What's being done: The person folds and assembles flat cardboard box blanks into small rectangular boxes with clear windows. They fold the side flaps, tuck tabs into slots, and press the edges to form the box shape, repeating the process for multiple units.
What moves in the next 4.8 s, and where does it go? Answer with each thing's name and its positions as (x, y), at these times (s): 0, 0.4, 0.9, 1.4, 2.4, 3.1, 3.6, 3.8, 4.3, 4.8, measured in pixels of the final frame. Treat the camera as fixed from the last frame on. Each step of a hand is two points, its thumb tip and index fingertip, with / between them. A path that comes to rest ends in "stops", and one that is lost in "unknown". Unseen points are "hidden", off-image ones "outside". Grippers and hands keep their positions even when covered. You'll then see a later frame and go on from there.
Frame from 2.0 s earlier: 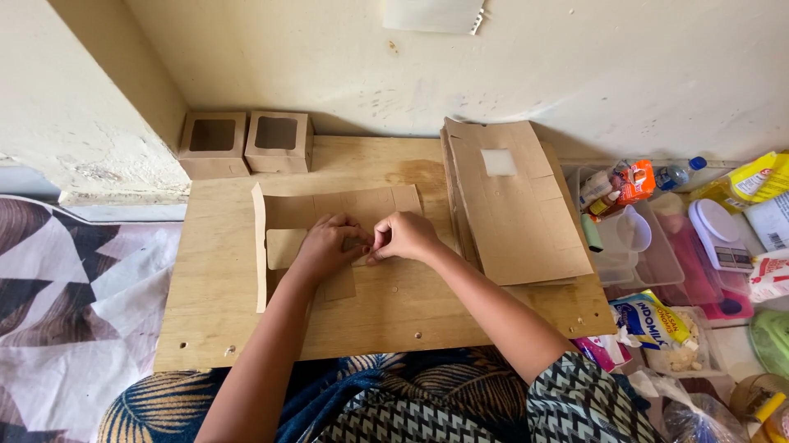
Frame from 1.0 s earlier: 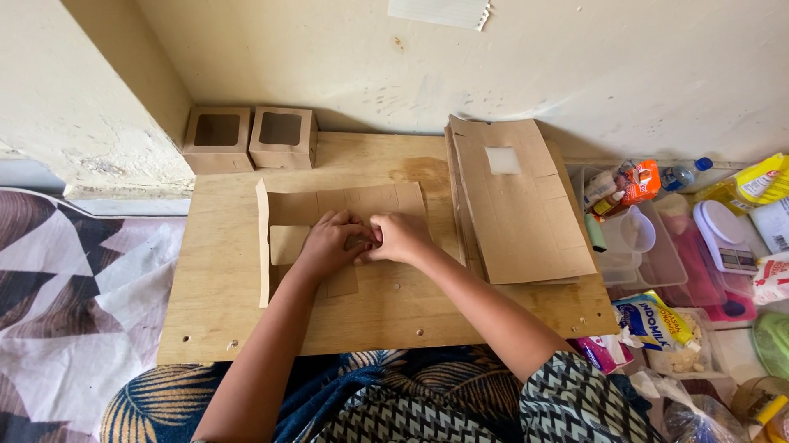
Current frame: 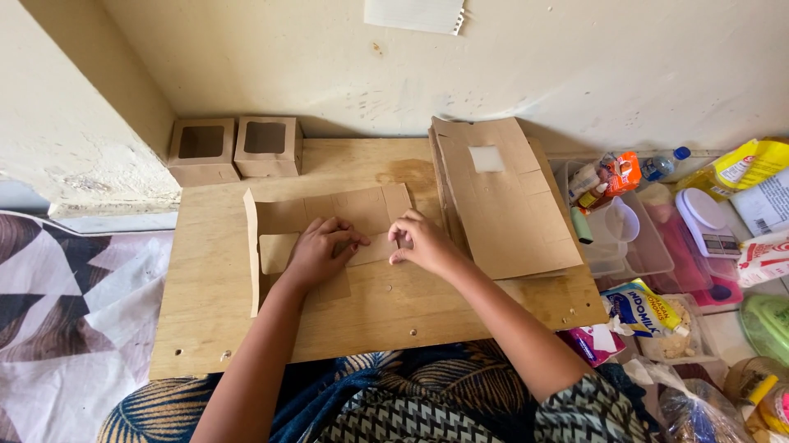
brown cardboard box blank with window: (333, 214) (332, 215) (325, 217) (337, 226) (334, 226) (347, 230) (365, 230) (371, 230) (363, 232) (360, 231)
left hand: (357, 249)/(363, 242) (362, 255)/(362, 241) (354, 237)/(359, 231) (367, 248)/(376, 246) (365, 248)/(372, 245) (334, 281)/(347, 254) (363, 287)/(377, 253) (373, 285)/(379, 262) (361, 275)/(366, 266) (361, 276)/(362, 259)
right hand: (390, 264)/(395, 244) (387, 255)/(388, 244) (382, 248)/(380, 239) (383, 243)/(386, 244) (382, 242)/(378, 243) (403, 234)/(392, 240) (424, 233)/(413, 233) (422, 264)/(417, 245) (383, 272)/(386, 260) (374, 265)/(378, 260)

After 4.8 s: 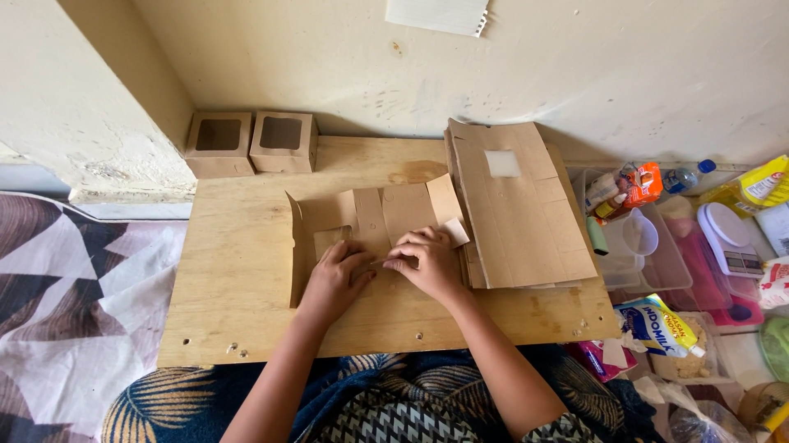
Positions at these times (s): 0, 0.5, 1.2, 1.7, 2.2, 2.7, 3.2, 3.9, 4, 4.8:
left hand: (372, 274)/(374, 257) (367, 258)/(365, 246) (363, 264)/(380, 245) (364, 261)/(377, 242) (365, 261)/(379, 243) (366, 263)/(377, 248) (360, 258)/(372, 239) (354, 294)/(369, 254) (353, 285)/(371, 254) (344, 290)/(353, 270)
right hand: (386, 263)/(390, 259) (385, 258)/(395, 242) (384, 257)/(388, 251) (384, 263)/(388, 254) (381, 264)/(385, 257) (381, 267)/(386, 259) (389, 264)/(383, 253) (380, 272)/(381, 251) (379, 274)/(381, 249) (393, 249)/(389, 255)

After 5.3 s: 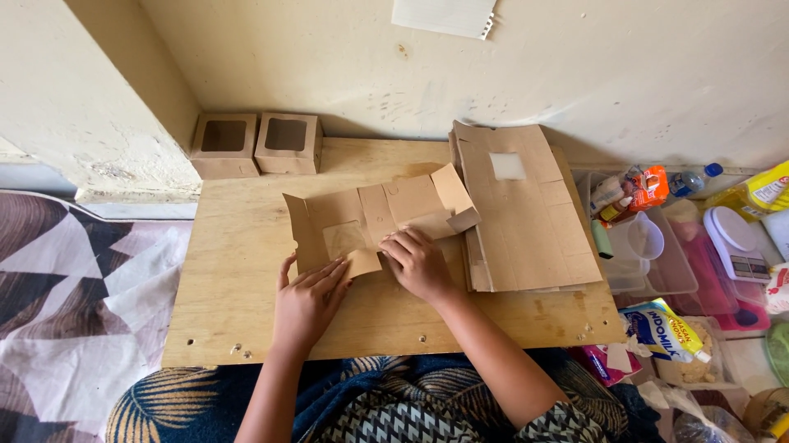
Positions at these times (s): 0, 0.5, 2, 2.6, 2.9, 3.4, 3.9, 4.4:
brown cardboard box blank with window: (377, 223) (380, 218) (371, 207) stops
left hand: (349, 280)/(349, 264) (353, 292)/(352, 270) (333, 250)/(337, 232) (327, 251)/(336, 239) (327, 254)/(337, 240) (341, 261)/(336, 246) (342, 263)/(337, 249) (330, 260)/(334, 245)
right hand: (383, 249)/(380, 250) (379, 271)/(375, 265) (356, 248)/(360, 227) (355, 248)/(360, 231) (355, 249)/(363, 242) (349, 262)/(362, 247) (349, 267)/(358, 250) (360, 260)/(364, 247)

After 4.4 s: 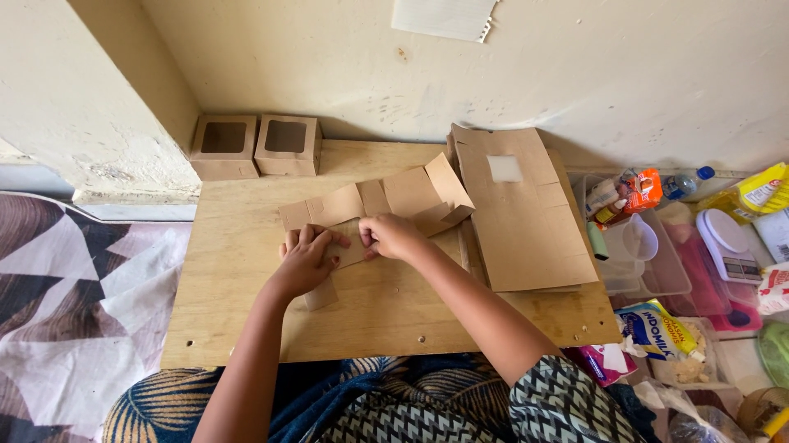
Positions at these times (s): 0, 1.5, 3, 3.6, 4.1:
brown cardboard box blank with window: (376, 209) (375, 217) (411, 215) stops
left hand: (336, 260)/(340, 245) (325, 243)/(315, 208) (338, 246)/(326, 214) (334, 247)/(303, 217) (343, 245)/(342, 256)
right hand: (365, 260)/(369, 247) (362, 255)/(360, 244) (378, 256)/(368, 247) (366, 270)/(360, 253) (365, 287)/(357, 268)

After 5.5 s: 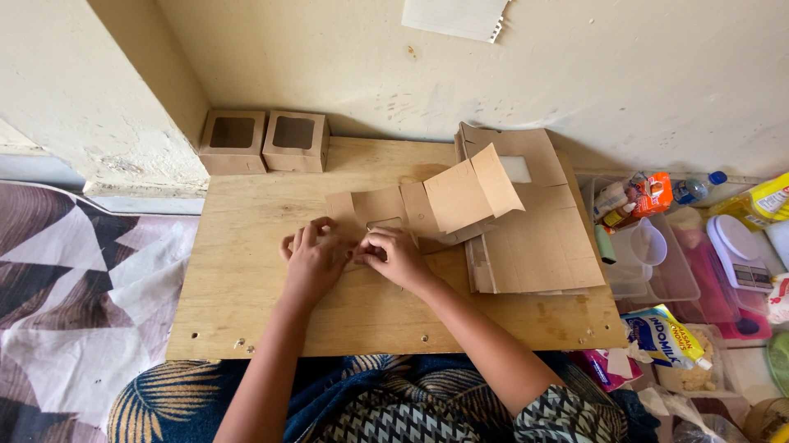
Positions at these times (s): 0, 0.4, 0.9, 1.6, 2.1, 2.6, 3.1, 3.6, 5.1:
brown cardboard box blank with window: (419, 218) (419, 218) (418, 216) (416, 216) (413, 216) (404, 201) (405, 209) (395, 210) (395, 219)
left hand: (351, 253)/(351, 244) (346, 258)/(342, 245) (344, 258)/(339, 248) (344, 255)/(339, 244) (333, 243)/(340, 236) (338, 243)/(340, 236) (367, 245)/(361, 246) (351, 247)/(349, 245) (358, 256)/(353, 248)
right hand: (356, 261)/(362, 254) (354, 268)/(357, 253) (350, 267)/(351, 251) (352, 266)/(352, 252) (368, 266)/(361, 249) (364, 238)/(353, 234) (374, 236)/(376, 248) (360, 246)/(360, 245) (377, 239)/(377, 241)

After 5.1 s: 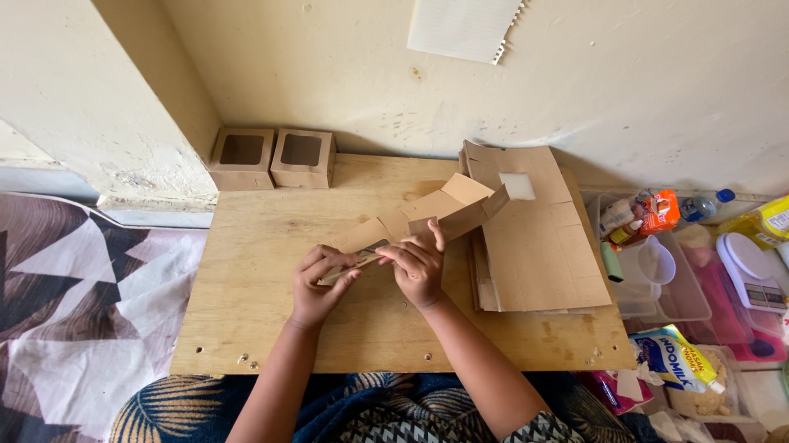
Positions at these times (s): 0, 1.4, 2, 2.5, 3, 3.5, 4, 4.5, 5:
brown cardboard box blank with window: (398, 231) (385, 234) (358, 246) (362, 258) (377, 256) (378, 257) (376, 257) (376, 249) (366, 259)
left hand: (361, 266)/(357, 259) (341, 255)/(351, 257) (321, 245)/(326, 242) (340, 245)/(344, 251) (371, 254)/(367, 245) (376, 268)/(378, 237) (365, 251)/(368, 248) (367, 251)/(371, 250) (352, 267)/(354, 224)
right hand: (381, 250)/(380, 252) (371, 256)/(374, 243) (376, 245)/(379, 245) (374, 251)/(374, 222) (398, 243)/(389, 251) (408, 242)/(394, 248) (426, 246)/(419, 229) (441, 237)/(428, 242) (446, 238)/(428, 241)

